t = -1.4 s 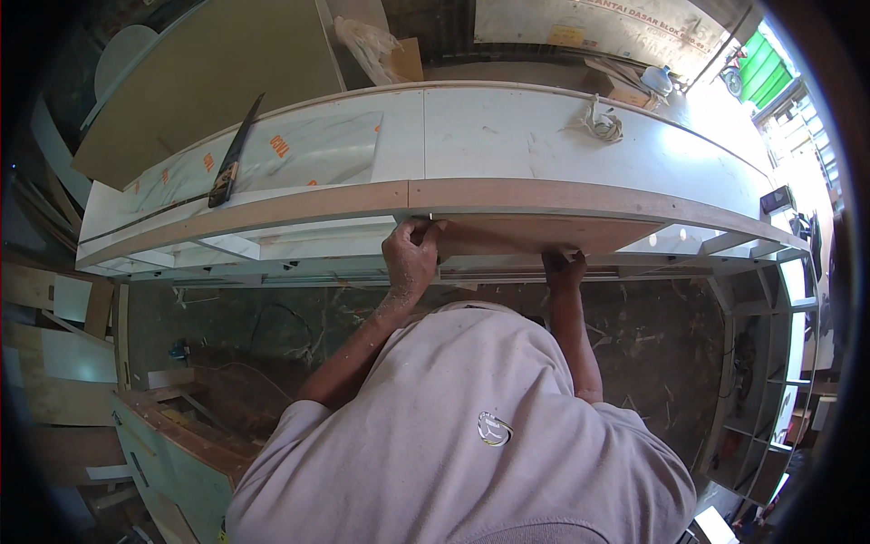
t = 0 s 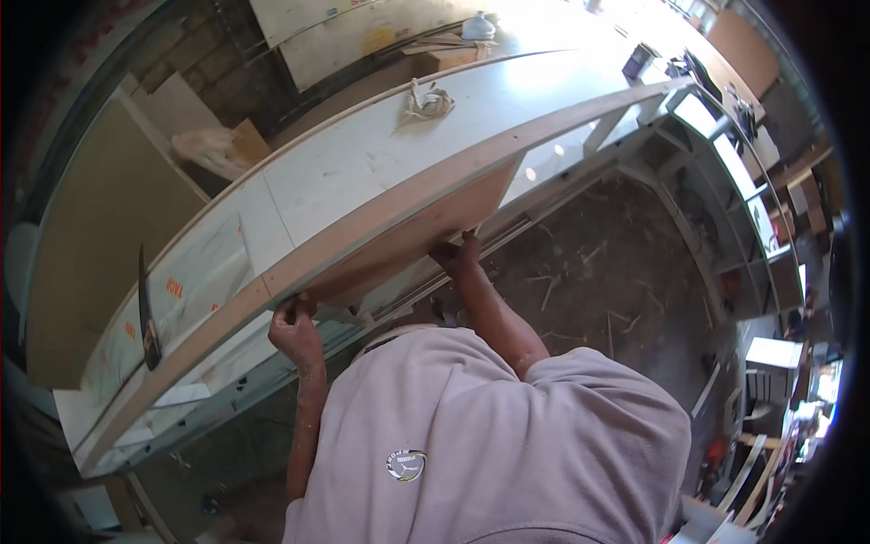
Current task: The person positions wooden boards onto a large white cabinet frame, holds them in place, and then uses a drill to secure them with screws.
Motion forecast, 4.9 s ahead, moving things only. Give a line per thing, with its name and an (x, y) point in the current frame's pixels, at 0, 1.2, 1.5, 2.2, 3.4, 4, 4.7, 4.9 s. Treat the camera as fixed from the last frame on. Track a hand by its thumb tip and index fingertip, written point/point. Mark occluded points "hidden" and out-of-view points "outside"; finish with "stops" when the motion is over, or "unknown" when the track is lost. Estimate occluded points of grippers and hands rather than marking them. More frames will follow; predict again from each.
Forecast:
small brown plywood panel: (408, 242) (408, 234) (403, 233) (420, 245) (435, 234) (439, 234) (424, 238) (427, 237)
left hand: (303, 292)/(304, 297) (280, 296)/(281, 294) (269, 304)/(274, 298) (289, 311)/(290, 300) (280, 327)/(286, 323) (284, 338)/(290, 336) (331, 307)/(305, 295) (334, 303)/(317, 290)
right hand: (468, 226)/(443, 234) (444, 237)/(434, 243) (438, 241)/(429, 246) (456, 242)/(443, 243) (463, 224)/(450, 224) (467, 220)/(453, 222) stops

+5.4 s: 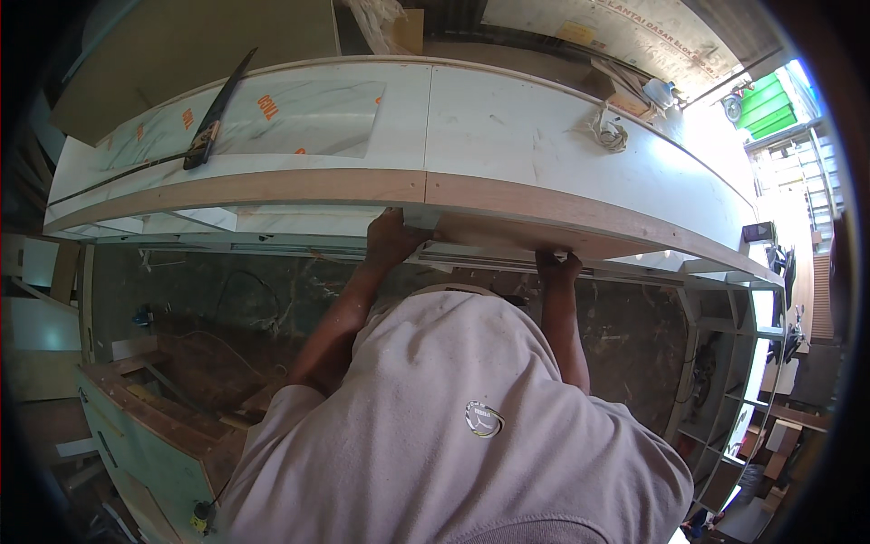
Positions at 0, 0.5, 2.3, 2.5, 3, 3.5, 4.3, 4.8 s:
left hand: (433, 235)/(415, 214) (437, 235)/(419, 212) (422, 204)/(404, 161) (426, 213)/(418, 171) (426, 212)/(419, 170) (429, 212)/(421, 171) (448, 211)/(420, 169) (446, 209)/(419, 170)

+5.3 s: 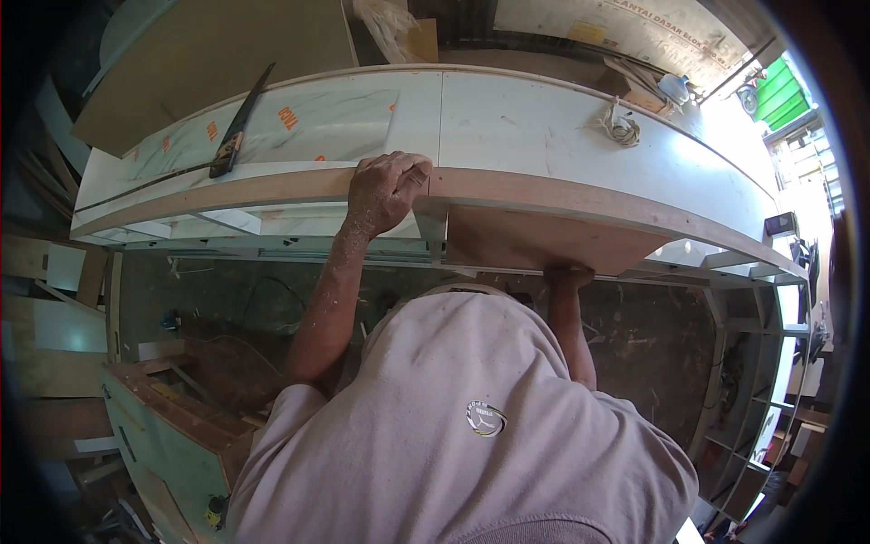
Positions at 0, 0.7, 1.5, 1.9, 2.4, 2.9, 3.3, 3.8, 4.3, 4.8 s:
small brown plywood panel: (549, 241) (534, 256) (539, 187) (527, 190) stops
left hand: (429, 168)/(424, 164) (420, 150)/(400, 174) (401, 140)/(411, 159) (148, 224)/(146, 242) (150, 207)/(156, 224) (159, 215)/(156, 230) (157, 229)/(155, 244) (159, 221)/(159, 236) (152, 226)/(163, 222) (316, 202)/(325, 191)
right hand: (591, 261)/(577, 246) (590, 276)/(579, 258) (594, 236)/(590, 231) (656, 288)/(646, 287) (741, 232)/(741, 255) (733, 246)/(731, 265) (735, 241)/(735, 260) (733, 248)/(732, 267) (732, 233)/(733, 248) (722, 218)/(722, 237)

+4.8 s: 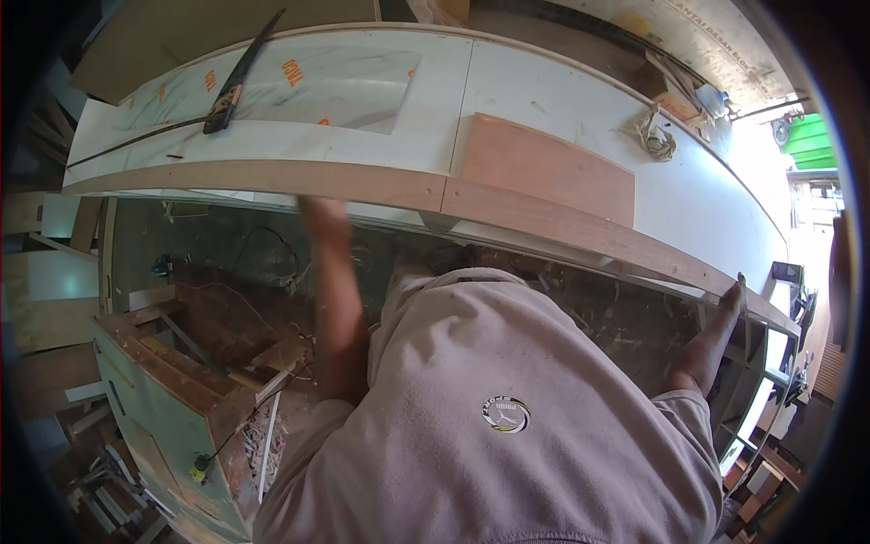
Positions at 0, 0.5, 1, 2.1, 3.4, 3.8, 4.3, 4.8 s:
left hand: (322, 179)/(334, 165) (455, 164)/(462, 149) (463, 167)/(461, 150) (461, 167)/(462, 157) (474, 179)/(465, 160) (460, 168)/(468, 153) (455, 152)/(465, 167) (470, 161)/(473, 193)
right hand: (741, 272)/(736, 290) (750, 272)/(736, 291) (735, 284)/(736, 294) (453, 212)/(474, 176) (458, 212)/(469, 164) (516, 282)/(526, 272) (499, 272)/(508, 268) (604, 288)/(596, 294)

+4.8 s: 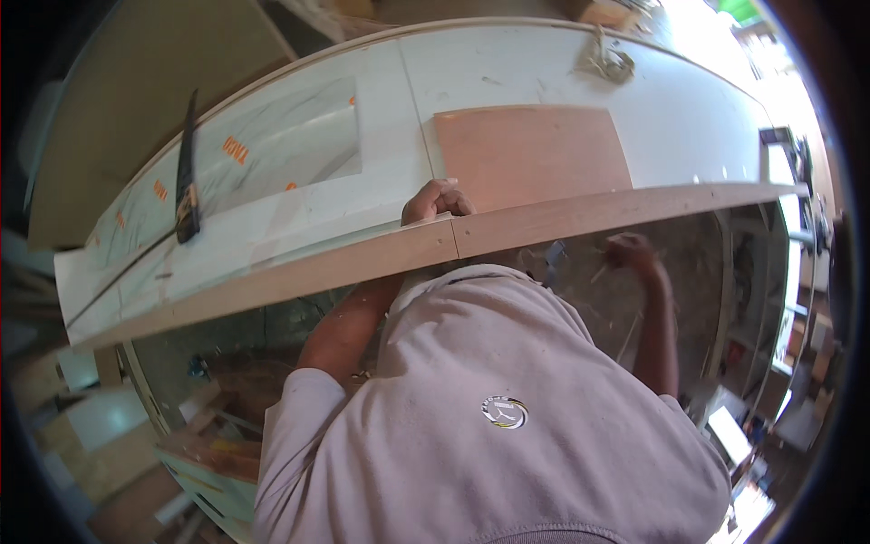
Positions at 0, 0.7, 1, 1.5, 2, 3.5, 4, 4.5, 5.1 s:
left hand: (454, 183)/(470, 214) (475, 234)/(471, 191) (478, 239)/(478, 201) (467, 201)/(482, 235) (455, 228)/(454, 209) (389, 357)/(389, 355) (466, 412)/(477, 400) (454, 407)/(468, 390) outside
right hand: (619, 239)/(613, 247) (735, 185)/(729, 196) (733, 192)/(729, 203) (730, 196)/(727, 206) (727, 187)/(728, 200) (510, 264)/(509, 259) (389, 300)/(393, 296) (411, 263)/(414, 255) (400, 276)/(400, 271)

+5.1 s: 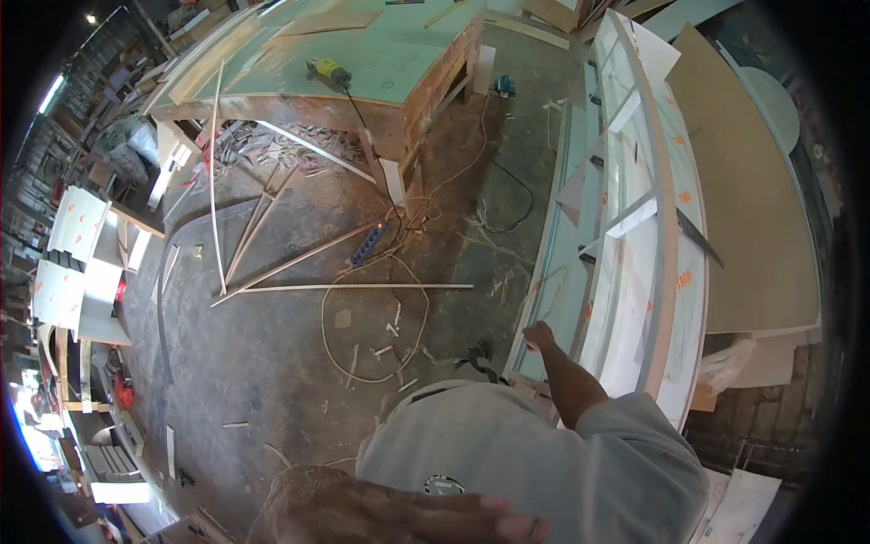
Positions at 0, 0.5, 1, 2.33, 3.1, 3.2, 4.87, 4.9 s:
right hand: (522, 336)/(525, 338) (468, 379)/(475, 382) (352, 320)/(360, 319) (206, 404)/(204, 402) (167, 477)/(166, 474) (168, 494)/(167, 490) (185, 478)/(188, 477) (187, 478)/(190, 477)

